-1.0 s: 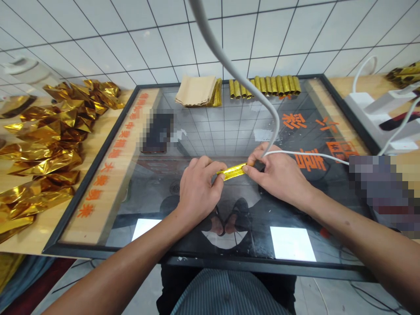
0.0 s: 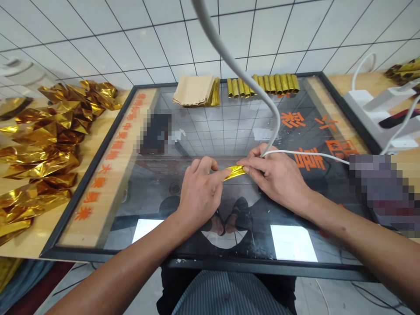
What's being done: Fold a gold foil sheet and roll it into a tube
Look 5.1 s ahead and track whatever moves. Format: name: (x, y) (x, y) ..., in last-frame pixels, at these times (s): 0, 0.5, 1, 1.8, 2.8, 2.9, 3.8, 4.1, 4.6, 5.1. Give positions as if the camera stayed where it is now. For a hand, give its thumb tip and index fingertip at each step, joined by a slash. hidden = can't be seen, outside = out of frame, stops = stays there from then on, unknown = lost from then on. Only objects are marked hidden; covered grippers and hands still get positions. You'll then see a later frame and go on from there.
left hand: (217, 177)/(232, 172) (218, 175)/(224, 176) (224, 181)/(226, 187) (227, 202)/(235, 191) (245, 214)/(237, 188) (245, 214)/(237, 189) (242, 211)/(238, 189) (242, 210)/(236, 187) (225, 193)/(228, 181) (227, 178)/(224, 182)
right hand: (249, 165)/(238, 165) (249, 166)/(238, 166) (249, 167)/(238, 165) (249, 167)/(238, 165) (260, 179)/(241, 166) (260, 180)/(243, 166) (266, 173)/(250, 158) (261, 177)/(245, 164) (259, 174)/(246, 164) (252, 170)/(247, 166)

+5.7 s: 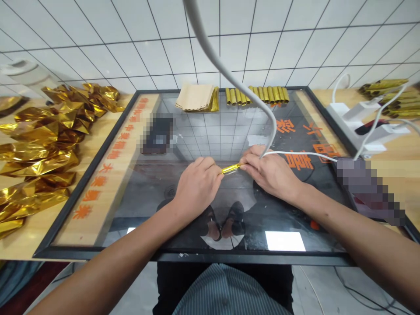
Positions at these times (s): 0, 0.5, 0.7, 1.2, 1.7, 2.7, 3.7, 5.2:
left hand: (220, 172)/(218, 178) (216, 169)/(216, 176) (216, 169)/(216, 176) (217, 171)/(218, 172) (221, 171)/(222, 172) (227, 171)/(225, 178) (231, 173)/(228, 181) (229, 173)/(232, 178)

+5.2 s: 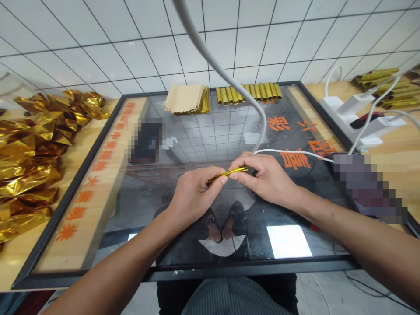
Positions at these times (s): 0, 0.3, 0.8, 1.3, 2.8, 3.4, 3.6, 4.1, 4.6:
folded gold foil strip: (229, 172) (227, 168) (228, 170) (229, 170) (230, 171) (232, 190) (234, 193) (223, 168) (223, 172)
left hand: (224, 179)/(227, 183) (221, 173)/(225, 182) (223, 177)/(226, 181) (224, 176)/(227, 183) (228, 174)/(228, 182) (236, 182)/(227, 196) (236, 184)/(228, 197) (228, 170)/(224, 176) (229, 174)/(221, 186)
right hand: (231, 175)/(231, 176) (233, 172)/(235, 169) (233, 170)/(239, 171) (227, 174)/(228, 170) (229, 173)/(236, 176) (230, 173)/(237, 182) (232, 169)/(239, 181) (226, 174)/(233, 180) (227, 178)/(234, 188)

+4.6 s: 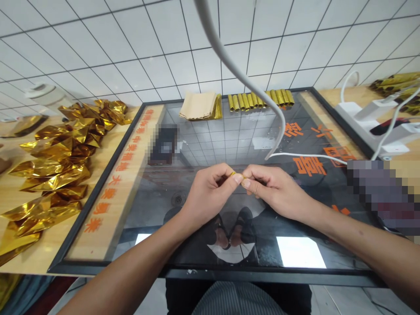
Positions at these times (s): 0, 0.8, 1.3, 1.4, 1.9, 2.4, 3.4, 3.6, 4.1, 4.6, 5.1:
folded gold foil strip: (237, 175) (253, 170) (249, 176) (249, 177) (250, 170) (245, 177) (244, 179) (240, 179) (236, 175) (229, 166) (224, 171)
left hand: (242, 177)/(235, 189) (243, 183)/(240, 197) (250, 188)/(230, 202) (251, 188)/(232, 202) (245, 181)/(242, 175) (245, 179)/(245, 179) (242, 181)/(237, 191) (238, 178)/(233, 190) (239, 174)/(229, 185) (234, 160)/(226, 174) (232, 173)/(222, 186)
right hand: (241, 181)/(247, 192) (247, 169)/(252, 173) (245, 175)/(254, 185) (246, 176)/(254, 186) (247, 174)/(251, 181) (244, 181)/(243, 185) (246, 182)/(246, 190) (242, 182)/(246, 190) (233, 178)/(241, 185) (227, 170)/(235, 176) (223, 176)/(235, 185)

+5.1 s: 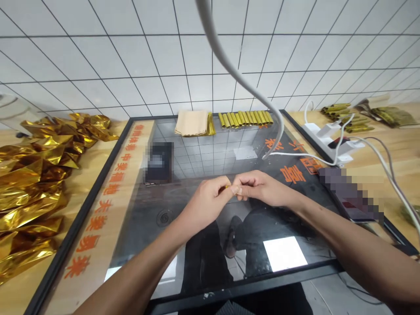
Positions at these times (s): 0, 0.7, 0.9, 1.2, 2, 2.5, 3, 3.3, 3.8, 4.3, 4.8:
folded gold foil strip: (230, 186) (234, 182) (238, 173) (236, 170) (235, 178) (236, 176) (233, 181) (233, 179) (235, 187) (237, 186) (235, 174)
left hand: (238, 187)/(229, 200) (232, 184)/(229, 195) (228, 177)/(227, 186) (225, 175)/(226, 180) (237, 183)/(235, 188) (235, 181)/(233, 186) (233, 186)/(232, 192) (235, 187)/(233, 191) (240, 192)/(234, 197) (239, 187)/(234, 196) (230, 179)/(230, 186)
right hand: (233, 191)/(241, 198) (235, 184)/(238, 191) (239, 178)/(239, 179) (242, 172)/(241, 171) (241, 181)/(241, 185) (241, 179)/(243, 183) (238, 182)/(238, 188) (239, 181)/(239, 187) (239, 188)/(244, 195) (238, 188)/(242, 196) (241, 178)/(241, 180)

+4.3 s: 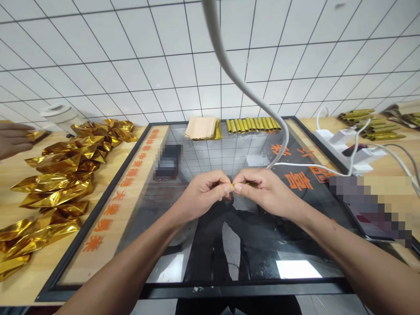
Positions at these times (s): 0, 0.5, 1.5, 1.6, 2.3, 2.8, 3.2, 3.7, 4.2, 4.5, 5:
folded gold foil strip: (232, 185) (232, 174) (233, 177) (233, 178) (232, 178) (232, 179) (230, 185) (228, 183) stops
left hand: (233, 186)/(229, 195) (226, 178)/(227, 185) (230, 181)/(232, 188) (231, 182)/(232, 190) (232, 180)/(232, 186) (231, 180)/(231, 183) (232, 183)/(229, 189) (226, 171)/(222, 172) (234, 178)/(228, 171) (233, 177)/(231, 174) (231, 176)/(231, 180)
right hand: (232, 186)/(237, 195) (237, 178)/(238, 180) (233, 178)/(239, 182) (233, 179)/(238, 183) (233, 175)/(236, 181) (235, 179)/(236, 184) (233, 183)/(235, 189) (229, 181)/(232, 187) (225, 190)/(230, 188) (226, 190)/(230, 184) (232, 179)/(233, 161)

